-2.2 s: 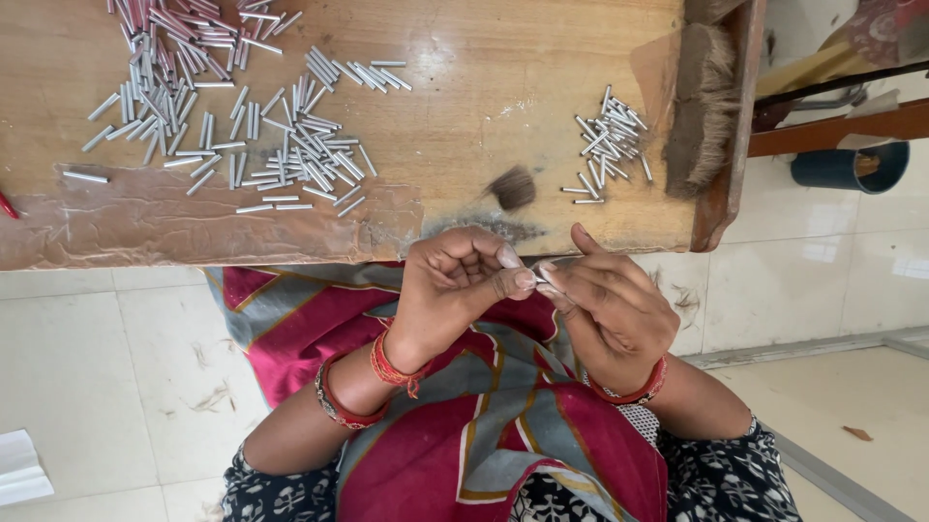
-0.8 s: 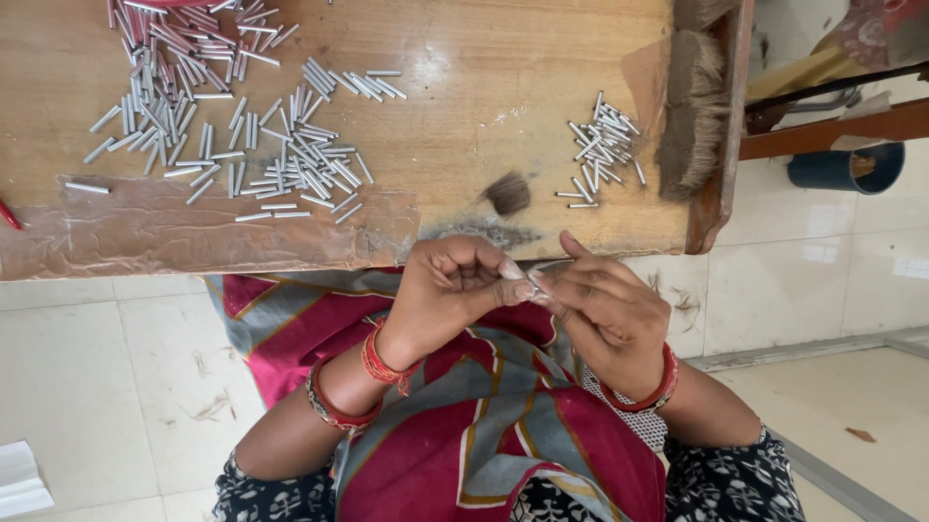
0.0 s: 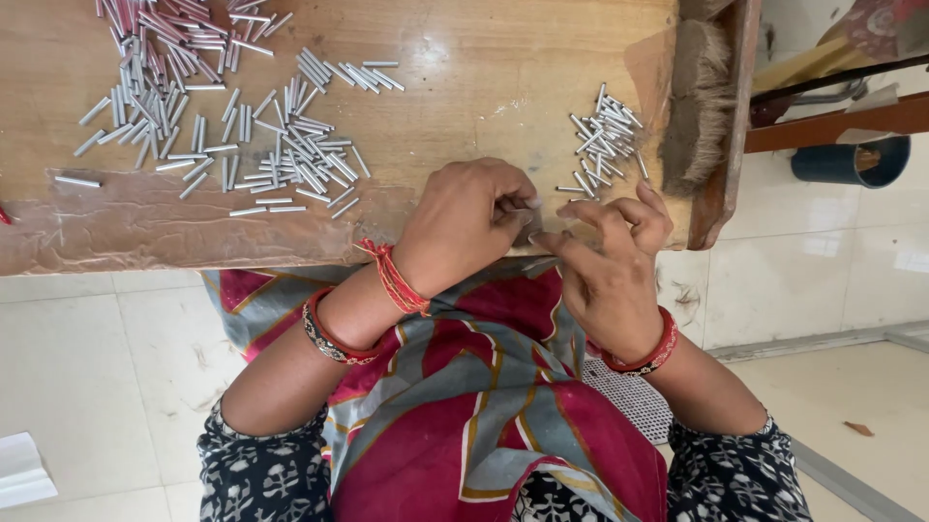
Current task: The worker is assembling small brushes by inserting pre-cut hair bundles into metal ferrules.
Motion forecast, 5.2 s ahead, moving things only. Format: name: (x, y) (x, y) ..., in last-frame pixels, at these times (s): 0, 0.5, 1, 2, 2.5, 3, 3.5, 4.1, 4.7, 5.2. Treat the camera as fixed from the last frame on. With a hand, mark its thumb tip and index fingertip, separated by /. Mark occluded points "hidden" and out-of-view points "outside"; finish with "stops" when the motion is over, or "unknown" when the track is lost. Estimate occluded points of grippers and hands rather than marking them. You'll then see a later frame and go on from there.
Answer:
brown hair bundle: (520, 215) (531, 217) (514, 188) stops
silver metal ferrule: (341, 197) (341, 197) (341, 197) (341, 197) (341, 197) (396, 214) (456, 232) (542, 291) (533, 270) (538, 275)
left hand: (518, 216)/(524, 202) (523, 223)/(528, 199) (517, 201)/(513, 182) (527, 284)/(519, 282) (504, 282)/(501, 280) (343, 209)/(333, 192) (456, 243)/(463, 202) (527, 276)/(525, 267) (517, 266)/(511, 251) (519, 274)/(511, 255)
right hand: (570, 258)/(540, 243) (548, 253)/(541, 243) (546, 257)/(538, 235) (543, 301)/(540, 266) (561, 284)/(542, 272) (564, 287)/(547, 273) (556, 286)/(545, 272) (560, 295)/(563, 285) (558, 283)/(547, 260) (560, 292)/(554, 268)

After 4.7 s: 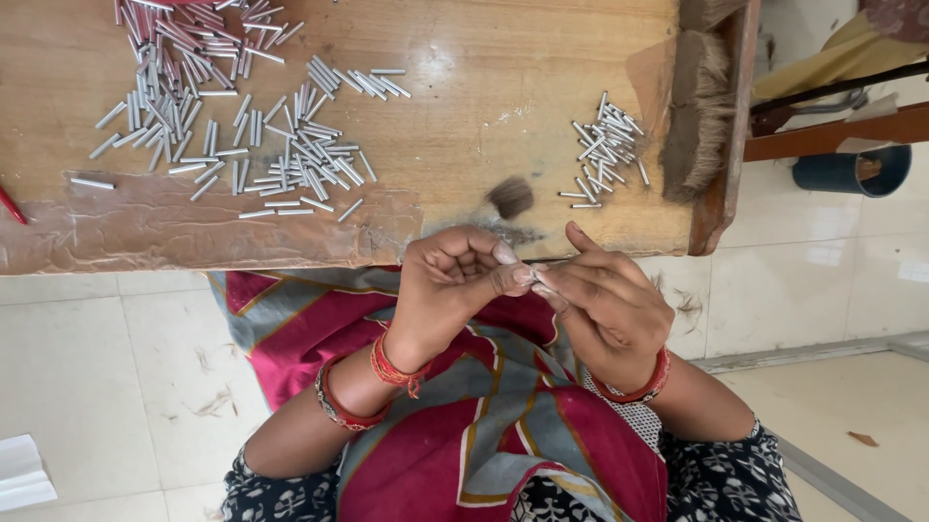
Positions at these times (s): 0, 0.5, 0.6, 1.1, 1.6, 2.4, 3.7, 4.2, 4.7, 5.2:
brown hair bundle: (511, 197) (511, 197) (511, 197) (511, 197) (511, 197) (520, 220) (513, 201) stops
silver metal ferrule: (531, 277) (536, 282) (537, 284) (540, 291) (548, 248) hidden hidden hidden hidden hidden
silver metal ferrule: (350, 210) (350, 210) (350, 210) (350, 210) (350, 210) (350, 210) (350, 210) (350, 210) (350, 210) (411, 210)
left hand: (515, 273)/(509, 259) (517, 281)/(509, 262) (521, 283)/(512, 268) (519, 288)/(509, 276) (523, 253)/(523, 240) (523, 231)/(525, 202) (485, 251)/(476, 235) (521, 286)/(519, 284) (513, 291)/(514, 283) (392, 231)/(392, 205)
right hand: (555, 290)/(545, 267) (557, 299)/(551, 275) (553, 298)/(548, 273) (556, 300)/(550, 278) (570, 260)/(567, 249) (554, 262)/(542, 251) (537, 272)/(534, 259) (543, 295)/(540, 275) (555, 294)/(539, 277) (556, 287)/(545, 275)

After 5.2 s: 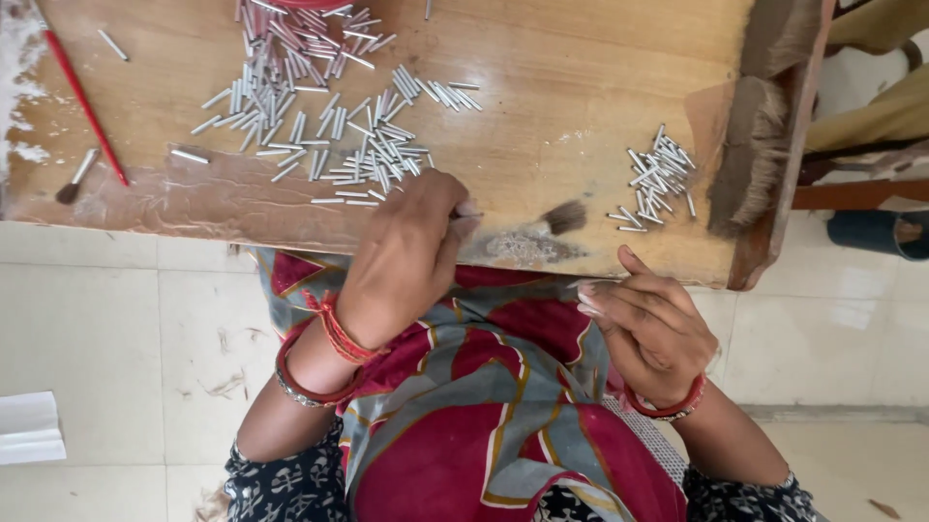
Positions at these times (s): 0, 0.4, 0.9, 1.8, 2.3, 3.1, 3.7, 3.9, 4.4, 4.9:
brown hair bundle: (563, 218) (563, 218) (563, 218) (563, 218) (563, 218) (567, 240) (576, 241) (573, 224) (559, 214) (559, 214)
silver metal ferrule: (466, 212) (576, 306) (576, 309) (584, 307) (587, 288) hidden hidden hidden hidden hidden
left hand: (446, 229)/(451, 204) (564, 290)/(564, 273) (566, 294)/(559, 284) (562, 296)/(556, 282) (572, 288)/(566, 279) (565, 234)/(572, 220) (572, 254)/(577, 218) (569, 230)/(575, 199) (528, 240)/(512, 224) (541, 298)/(554, 289)
right hand: (597, 302)/(589, 288) (601, 315)/(604, 305) (589, 313)/(598, 303) (581, 323)/(597, 278) (600, 301)/(595, 279) (604, 284)/(584, 267) (591, 281)/(585, 276) (587, 282)/(586, 272) (582, 288)/(574, 271) (583, 306)/(582, 301)

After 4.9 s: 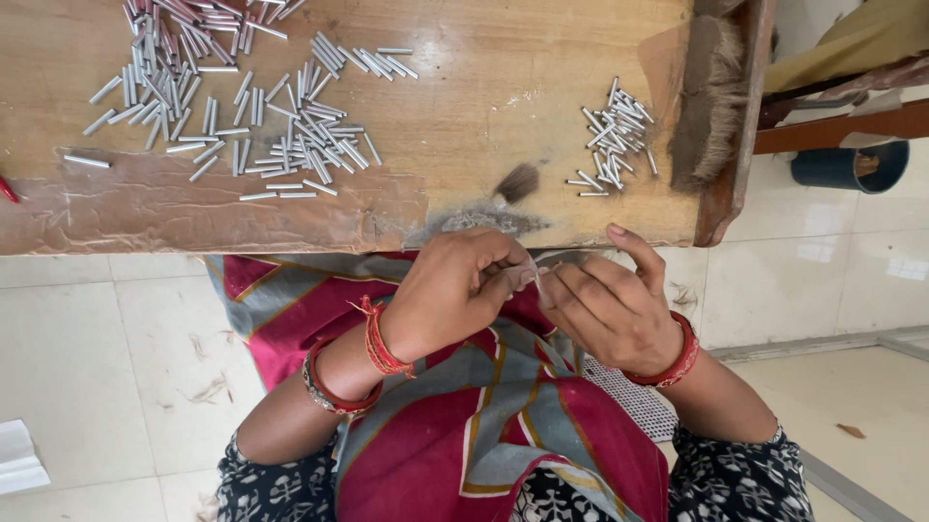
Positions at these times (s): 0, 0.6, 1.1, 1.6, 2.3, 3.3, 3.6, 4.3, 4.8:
brown hair bundle: (517, 183) (517, 183) (517, 183) (517, 183) (517, 183) (517, 183) (517, 183) (517, 183) (527, 221)
silver metal ferrule: (298, 194) (298, 194) (425, 242) (540, 286) (542, 297) (545, 283) (548, 287) (553, 258) hidden
left hand: (504, 279)/(517, 268) (521, 292)/(524, 291) (309, 216)/(300, 204) (518, 277)/(518, 261) (527, 286)/(526, 277) (527, 281)/(517, 263) (527, 281)/(518, 272) (534, 259)/(533, 250) (518, 217)/(530, 206)
right hand: (549, 283)/(546, 279) (568, 298)/(547, 282) (554, 289)/(542, 277) (567, 299)/(568, 288) (552, 309)/(561, 292) (560, 300)/(557, 274) (563, 301)/(556, 279) (567, 268)/(567, 251) (581, 259)/(549, 243)

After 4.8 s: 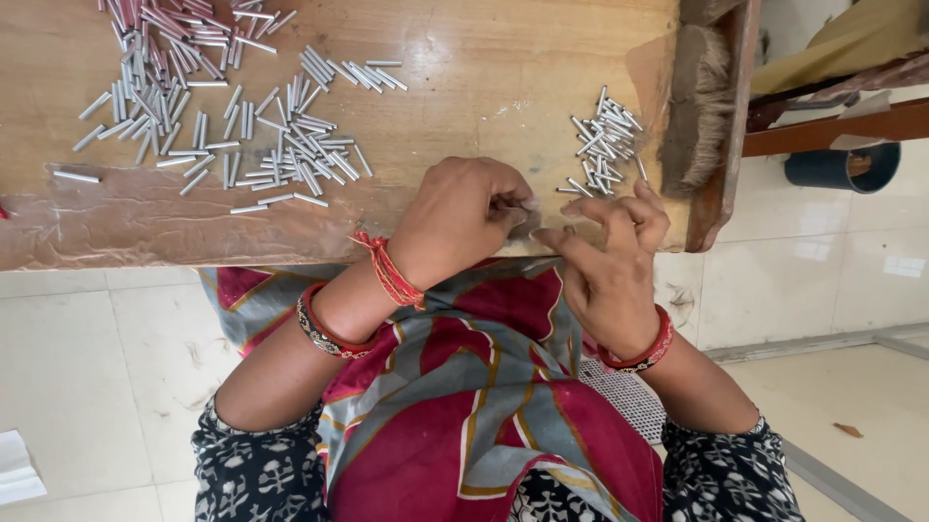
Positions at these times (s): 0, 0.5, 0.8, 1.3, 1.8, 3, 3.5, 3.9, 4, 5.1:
brown hair bundle: (520, 218) (527, 217) (534, 212) (514, 192) stops
silver metal ferrule: (248, 209) (248, 209) (248, 209) (248, 209) (248, 209) (248, 209) (410, 250) (540, 284) (542, 285) (537, 277)
left hand: (511, 213)/(523, 202) (518, 215)/(528, 196) (523, 217)/(528, 194) (517, 197)/(500, 181) (501, 273)/(489, 248) (380, 256)/(367, 245) (405, 250)/(417, 209) (523, 270)/(521, 261) (524, 270)/(522, 262) (518, 269)/(511, 254)
right hand: (573, 255)/(542, 239) (545, 248)/(543, 244) (547, 248)/(543, 241) (544, 256)/(537, 236) (536, 275)/(533, 257) (549, 275)/(540, 269) (554, 282)/(538, 272) (559, 294)/(562, 280) (556, 294)/(560, 280) (551, 284)/(544, 264)

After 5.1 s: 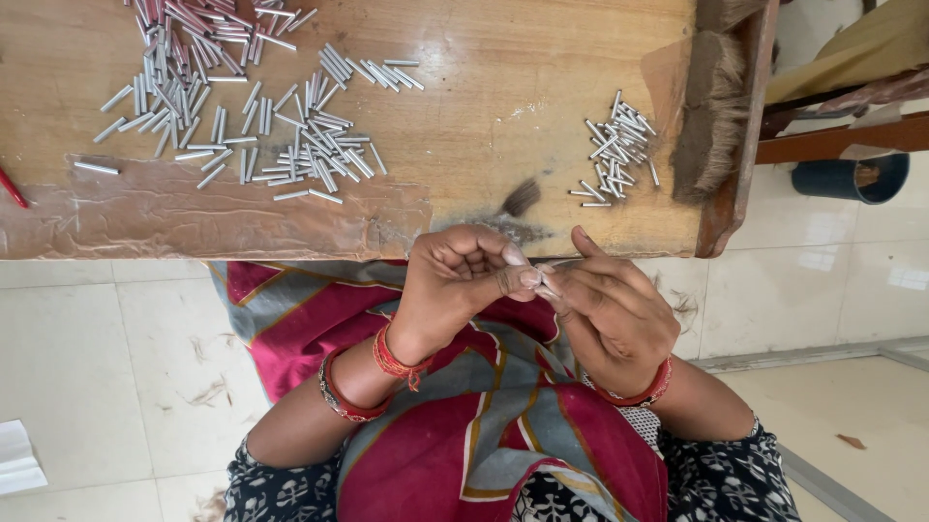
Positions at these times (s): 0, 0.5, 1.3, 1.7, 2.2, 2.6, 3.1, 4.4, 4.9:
brown hair bundle: (521, 197) (521, 197) (521, 197) (519, 203) (532, 229) (529, 232) (539, 230) (537, 230) (540, 221)
silver metal ferrule: (541, 283) (542, 284) (537, 293) (604, 206) hidden hidden hidden hidden hidden
left hand: (523, 274)/(516, 259) (523, 281)/(513, 263) (519, 287)/(511, 278) (514, 203)/(518, 187) (494, 231)/(496, 211) (487, 210)/(482, 193) (512, 270)/(505, 192) (534, 233)/(536, 208) (536, 239)/(535, 201)
right hand: (556, 290)/(549, 270) (555, 303)/(551, 276) (556, 303)/(543, 277) (614, 218)/(609, 197) (548, 251)/(546, 219) (549, 246)/(541, 230) (597, 300)/(605, 195) (552, 263)/(554, 259) (559, 269)/(550, 260)

